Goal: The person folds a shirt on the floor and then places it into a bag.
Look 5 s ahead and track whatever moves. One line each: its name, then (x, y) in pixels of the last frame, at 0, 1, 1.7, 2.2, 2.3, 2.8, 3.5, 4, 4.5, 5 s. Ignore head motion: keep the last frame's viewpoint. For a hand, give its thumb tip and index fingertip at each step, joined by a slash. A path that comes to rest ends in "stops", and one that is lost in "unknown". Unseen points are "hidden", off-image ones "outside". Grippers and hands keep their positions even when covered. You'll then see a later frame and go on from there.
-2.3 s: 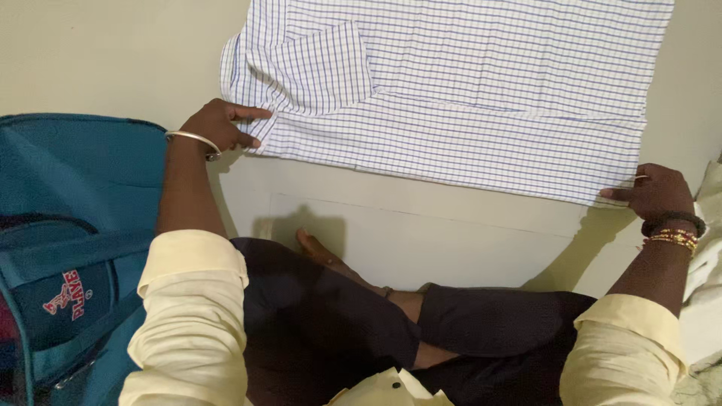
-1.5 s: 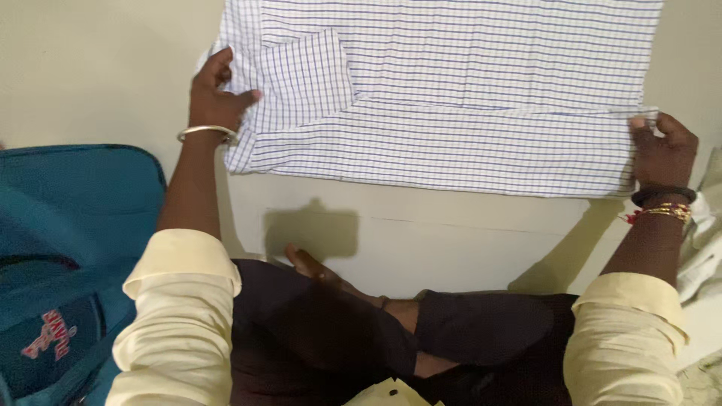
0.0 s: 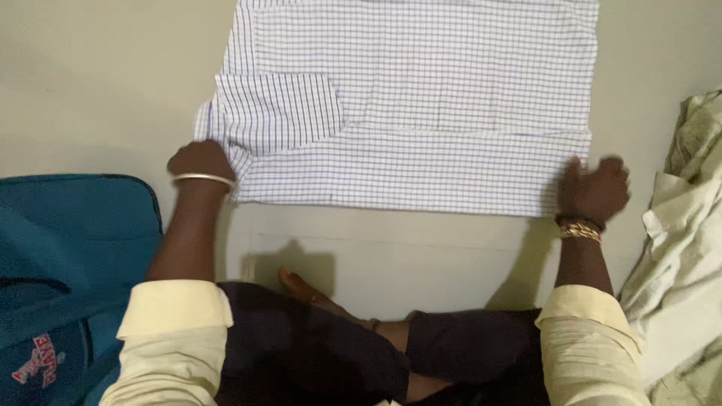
white checked shirt: (412, 96) (412, 111) stops
left hand: (242, 170)/(227, 159) (356, 182)/(288, 174) (265, 141)/(202, 177) (265, 144)/(202, 181) (266, 146)/(204, 181) (271, 147)/(209, 181) (399, 190)/(378, 152) (289, 197)/(258, 195) (312, 202)/(286, 171) (329, 226)/(308, 175)
right hand: (569, 156)/(597, 161) (450, 188)/(488, 157) (535, 151)/(586, 124) (528, 149)/(580, 122) (530, 149)/(581, 121) (534, 147)/(586, 120) (406, 190)/(425, 148) (559, 201)/(607, 173) (501, 234)/(525, 199) (483, 228)/(500, 199)

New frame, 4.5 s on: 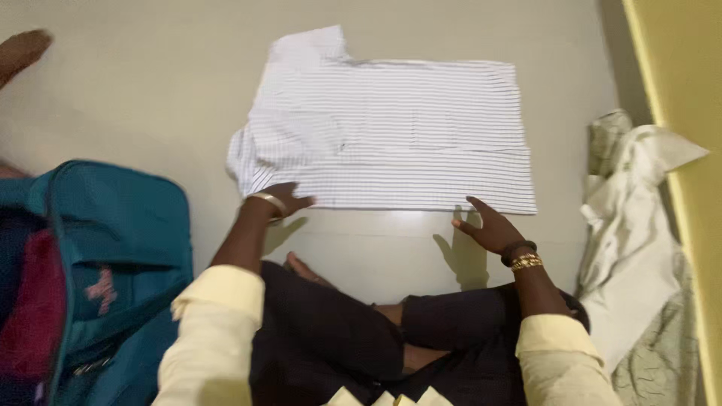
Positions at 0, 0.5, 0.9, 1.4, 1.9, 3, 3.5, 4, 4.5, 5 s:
white checked shirt: (389, 132) (389, 132) (389, 132) (389, 132) (389, 132) (389, 132) (389, 132) (376, 118) (368, 130) (370, 127)
left hand: (312, 200)/(292, 183) (325, 222)/(308, 187) (325, 225)/(306, 210) (347, 225)/(337, 191) (332, 220)/(310, 188) (346, 214)/(329, 205) (256, 115)/(243, 126) (270, 128)/(262, 129) (271, 126)/(261, 121) (296, 154)/(306, 131)
right hand: (457, 217)/(474, 194) (445, 217)/(457, 198) (449, 223)/(459, 209) (406, 226)/(412, 194) (449, 176)/(483, 156) (411, 183)/(436, 157) (413, 224)/(425, 197) (404, 210)/(415, 190) (407, 216)/(416, 196) (410, 210)/(419, 189)

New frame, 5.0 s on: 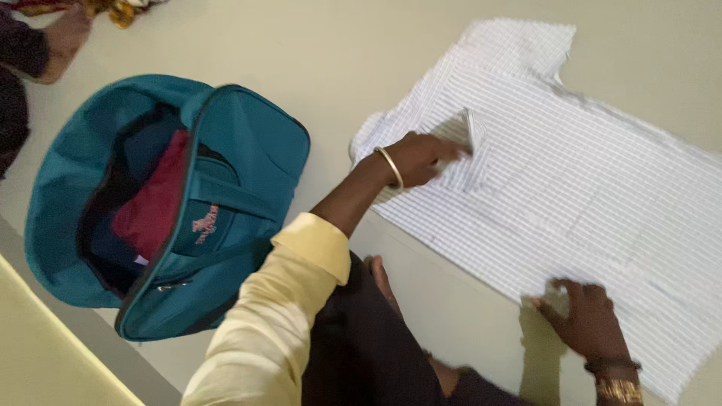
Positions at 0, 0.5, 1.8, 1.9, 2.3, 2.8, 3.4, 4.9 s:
left hand: (432, 177)/(457, 155) (405, 186)/(414, 174) (392, 206)/(397, 187) (397, 205)/(403, 180) (392, 197)/(399, 186) (380, 181)/(376, 171) (385, 174)/(394, 160) (380, 174)/(386, 176)
right hand: (530, 300)/(554, 278) (526, 259)/(549, 250) (539, 212)/(533, 220) (537, 218)/(539, 225) (526, 199)/(551, 197) (510, 164)/(527, 160) (508, 267)/(533, 257) (491, 248)/(490, 245)

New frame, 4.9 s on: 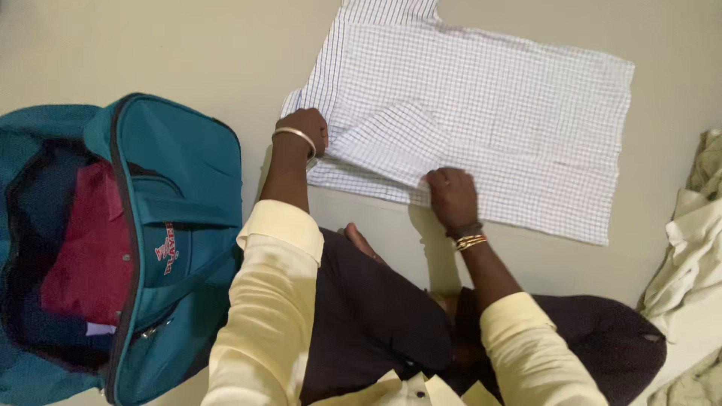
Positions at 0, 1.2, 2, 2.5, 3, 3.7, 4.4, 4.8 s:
white checked shirt: (460, 126) (450, 159) (460, 152) (451, 172) (458, 184) (445, 196) (444, 201) (443, 204)
left hand: (311, 149)/(318, 149) (401, 107)/(383, 94) (336, 40)/(338, 44) (301, 147)/(302, 151) (321, 125)/(301, 126) (320, 130)/(321, 125) (321, 144)/(322, 115) (339, 130)/(328, 129)
right hand: (431, 180)/(429, 177) (552, 163)/(560, 148) (613, 107)/(624, 108) (617, 193)/(612, 190) (603, 199)/(612, 201) (595, 173)/(605, 192) (534, 187)/(589, 168) (514, 196)/(561, 166)

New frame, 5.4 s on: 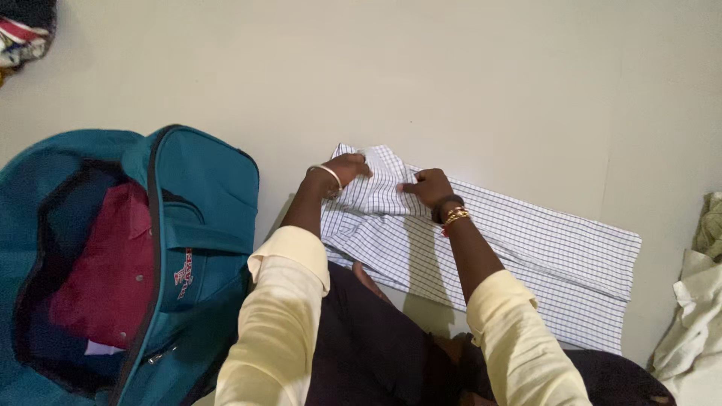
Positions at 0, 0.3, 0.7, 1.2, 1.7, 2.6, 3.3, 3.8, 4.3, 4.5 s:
white checked shirt: (474, 248) (465, 237) (468, 239) (470, 234) (460, 245) (448, 216) (424, 213) (409, 217) (395, 215) (397, 216)
left hand: (370, 173)/(365, 175) (362, 187)/(356, 160) (350, 201)/(359, 177) (336, 197)/(359, 173) (373, 213)/(369, 157) (351, 198)/(344, 136) (362, 186)/(351, 138) (373, 189)/(361, 146) (446, 207)/(424, 193) (464, 217)/(441, 213)
right hand: (400, 185)/(419, 192) (418, 207)/(423, 197) (414, 213)/(418, 210) (416, 225)/(436, 217) (402, 211)/(426, 186) (591, 237)/(637, 249) (567, 251)/(583, 257) (491, 238)/(511, 206) (499, 257)/(525, 252) (488, 262)/(521, 253)

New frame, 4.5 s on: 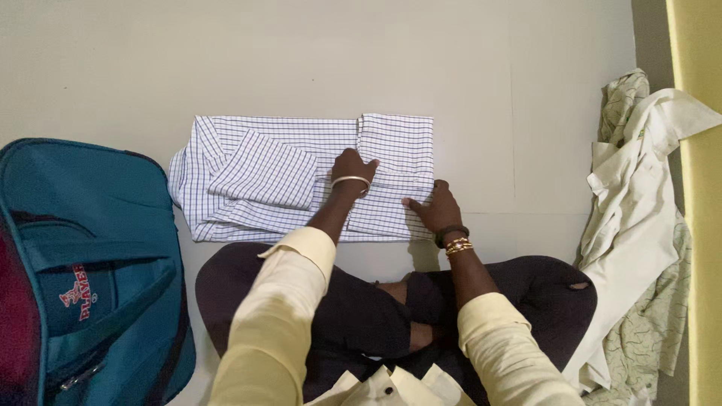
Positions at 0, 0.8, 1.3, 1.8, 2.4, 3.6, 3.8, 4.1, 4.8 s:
white checked shirt: (307, 178) (307, 187) (313, 186) (363, 185) (325, 177) (313, 175) (367, 136) (409, 92) (406, 162)
left hand: (376, 165)/(356, 165) (362, 209)/(324, 169) (363, 209)/(350, 179) (356, 140)/(341, 150) (282, 162)/(267, 146) (257, 146)/(237, 130) (285, 139)/(254, 120) (307, 149)/(281, 129) (364, 164)/(345, 154)
right hand: (405, 204)/(436, 188) (417, 229)/(431, 190) (419, 193)/(424, 192) (426, 170)/(432, 159) (338, 209)/(348, 190) (354, 165)/(354, 149) (392, 119)/(386, 85) (413, 158)/(390, 134) (432, 175)/(445, 163)

